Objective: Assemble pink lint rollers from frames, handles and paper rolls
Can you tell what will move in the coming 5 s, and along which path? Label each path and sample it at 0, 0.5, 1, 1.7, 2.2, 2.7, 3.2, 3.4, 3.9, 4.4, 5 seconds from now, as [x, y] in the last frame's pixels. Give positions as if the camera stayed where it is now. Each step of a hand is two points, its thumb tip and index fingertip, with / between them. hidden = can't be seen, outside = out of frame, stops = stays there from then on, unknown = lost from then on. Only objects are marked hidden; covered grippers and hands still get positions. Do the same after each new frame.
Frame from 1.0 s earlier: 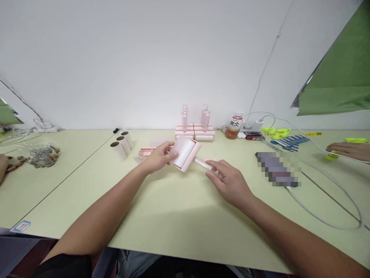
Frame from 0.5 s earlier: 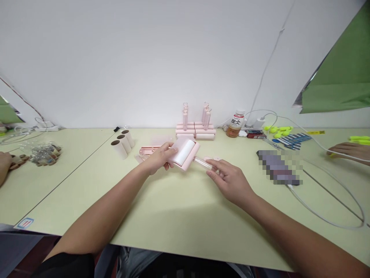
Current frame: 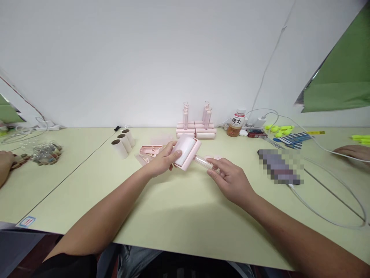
assembled pink lint roller: [189, 154] [187, 157] [206, 134] [205, 116] [206, 119] [200, 117] stops
white paper roll: [125, 143] [125, 143] [125, 143] [125, 143] [125, 143] [125, 143] [125, 143] [125, 143] [127, 144] [201, 157] [213, 165]
left hand: [183, 151]/[183, 144] [182, 152]/[183, 156] [193, 164]/[193, 165] [197, 175]/[197, 175] [197, 175]/[198, 175] [198, 175]/[198, 175] [196, 175]/[197, 174] [180, 155]/[183, 156] [125, 141]/[125, 141] [191, 155]/[188, 160] [183, 159]/[182, 160]
right hand: [210, 169]/[206, 161] [211, 169]/[210, 162] [219, 114]/[225, 116] [202, 94]/[206, 95] [203, 93]/[206, 96] [202, 121]/[202, 122] [199, 129]/[200, 131] [202, 137]/[202, 139] [207, 174]/[207, 179] [202, 160]/[202, 155] [212, 157]/[212, 159]

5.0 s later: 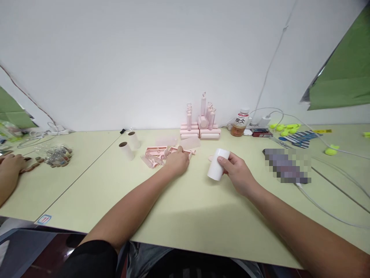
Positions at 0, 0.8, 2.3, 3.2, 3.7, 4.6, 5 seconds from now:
white paper roll: [218, 164] [208, 188] [213, 181] [204, 179] [192, 164] [195, 165] [197, 165]
round pink end cap: hidden [197, 167] [206, 166] [198, 170] hidden hidden hidden
round pink end cap: [210, 158] [210, 158] [210, 158] [210, 158] [211, 167] [212, 161] [209, 163]
left hand: [187, 160]/[187, 160] [199, 161]/[198, 167] [204, 171]/[206, 170] [206, 172]/[205, 167] [182, 151]/[185, 160] [183, 153]/[185, 163] [185, 155]/[187, 164]
right hand: [217, 157]/[217, 159] [201, 186]/[202, 184] [204, 179]/[200, 170] [200, 184]/[199, 170] [210, 170]/[207, 163] [212, 166]/[218, 168] [207, 169]/[211, 165]

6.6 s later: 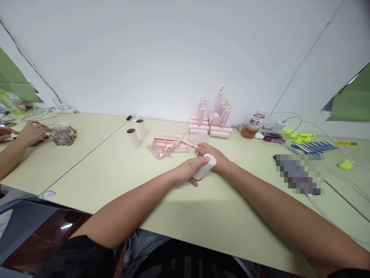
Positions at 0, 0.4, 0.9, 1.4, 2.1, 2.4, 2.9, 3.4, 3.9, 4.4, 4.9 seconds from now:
white paper roll: [204, 168] [195, 159] [209, 157] [214, 160] [213, 167] [213, 166] [229, 167] [240, 166] [224, 160] [221, 158] [216, 172]
pink roller frame: [187, 146] [202, 143] [212, 146] [219, 163] [219, 174] [218, 173] [227, 173] [231, 172] [222, 167] [221, 165] [223, 176]
round pink end cap: [210, 159] [198, 146] [205, 157] [216, 162] hidden hidden hidden hidden hidden hidden hidden
left hand: [210, 158]/[210, 167] [195, 145]/[201, 155] [206, 159]/[201, 156] [215, 171]/[204, 149] [219, 176]/[212, 155] [214, 172]/[214, 146] [213, 164]/[201, 159] [213, 168]/[202, 159] [211, 165]/[207, 150] [212, 166]/[203, 171] [182, 158]/[182, 151]
right hand: [198, 159]/[195, 155] [210, 153]/[207, 154] [215, 165]/[211, 164] [220, 163]/[219, 158] [224, 170]/[212, 156] [221, 164]/[215, 157] [239, 160]/[228, 155] [240, 161]/[231, 154] [229, 161]/[227, 153] [226, 159]/[223, 151] [215, 163]/[214, 160]

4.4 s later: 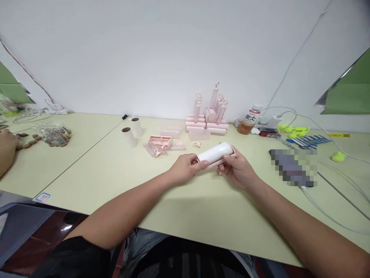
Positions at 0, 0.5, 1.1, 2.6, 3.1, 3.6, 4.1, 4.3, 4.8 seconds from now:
white paper roll: [214, 154] [212, 168] [214, 173] [214, 173] [214, 173] [214, 173] [214, 173] [205, 167] [192, 148]
pink roller frame: [217, 161] [220, 172] [220, 177] [220, 177] [220, 177] [220, 177] [220, 177] [205, 175] [195, 151]
translucent pink roller handle: [177, 147] [179, 147] [191, 160] [201, 160] [205, 164] [213, 154] [222, 152] [212, 153] [208, 158]
small pink handle connector: [197, 144] [197, 144] [197, 144] [207, 158] [202, 156] [197, 154] [213, 146] [205, 146] [197, 152]
left hand: [209, 163]/[200, 168] [179, 156]/[180, 149] [186, 161]/[187, 157] [205, 165]/[198, 165] [206, 174]/[199, 169] [207, 161]/[199, 157] [205, 163]/[198, 165] [207, 162]/[197, 169] [191, 146]/[190, 148]
right hand: [222, 155]/[220, 147] [212, 159]/[211, 157] [228, 157]/[225, 152] [205, 150]/[208, 157] [207, 160]/[204, 165] [228, 150]/[228, 153] [221, 160]/[224, 164] [211, 160]/[213, 165] [213, 170]/[212, 164]

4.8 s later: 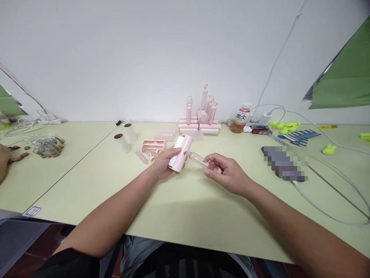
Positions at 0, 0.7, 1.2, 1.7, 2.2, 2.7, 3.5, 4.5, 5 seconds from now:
white paper roll: [177, 152] [178, 152] [179, 151] [184, 153] [197, 157] [202, 152] hidden hidden hidden
pink roller frame: [184, 154] [184, 154] [185, 155] [190, 158] [201, 163] [203, 158] [208, 140] [172, 120] [172, 120]
translucent pink roller handle: [199, 160] [200, 160] [199, 163] [201, 164] [209, 170] [211, 163] [217, 149] [170, 108] [171, 108]
translucent roller cover: [194, 135] [194, 135] [194, 135] [194, 135] [197, 136] [188, 136] [203, 139] hidden hidden
left hand: [182, 148]/[183, 151] [183, 151]/[183, 147] [185, 152]/[184, 149] [192, 157]/[188, 149] [194, 139]/[194, 132] [186, 139]/[187, 134] [189, 148]/[201, 137] [171, 124]/[164, 116] [169, 118]/[165, 114]
right hand: [205, 171]/[205, 165] [206, 168]/[204, 160] [206, 169]/[205, 176] [205, 170]/[205, 177] [205, 172]/[215, 176] [204, 166]/[212, 173] [219, 147]/[208, 155] [204, 166]/[201, 168] [203, 167]/[200, 169]

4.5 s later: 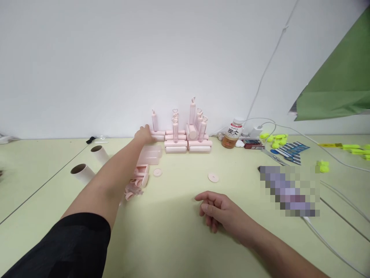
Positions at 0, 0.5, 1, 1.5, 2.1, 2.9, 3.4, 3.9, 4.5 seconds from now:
white paper roll: [84, 174] [84, 174] [84, 174] [84, 174] [84, 174] [111, 157] [220, 187] [208, 205] [204, 213]
round pink end cap: [158, 172] [158, 172] [158, 172] [158, 172] [158, 172] [158, 172] [169, 172] [183, 172] [195, 190]
pink handle hanging loop: [136, 190] [136, 190] [136, 190] [135, 194] [137, 207] [141, 210] hidden hidden hidden
left hand: [157, 140]/[149, 130] [153, 134]/[149, 129] [158, 152]/[154, 144] [127, 202]/[137, 198] [132, 210]/[132, 211] [110, 158]/[102, 150] [174, 180]/[169, 178] [185, 174]/[183, 177] [197, 189]/[190, 186]
right hand: [199, 204]/[195, 202] [198, 205]/[194, 203] [197, 209]/[194, 206] [195, 213]/[193, 208] [196, 212]/[193, 207] [193, 214]/[190, 207] [212, 184]/[211, 185] [200, 207]/[202, 204] [196, 214]/[201, 214]

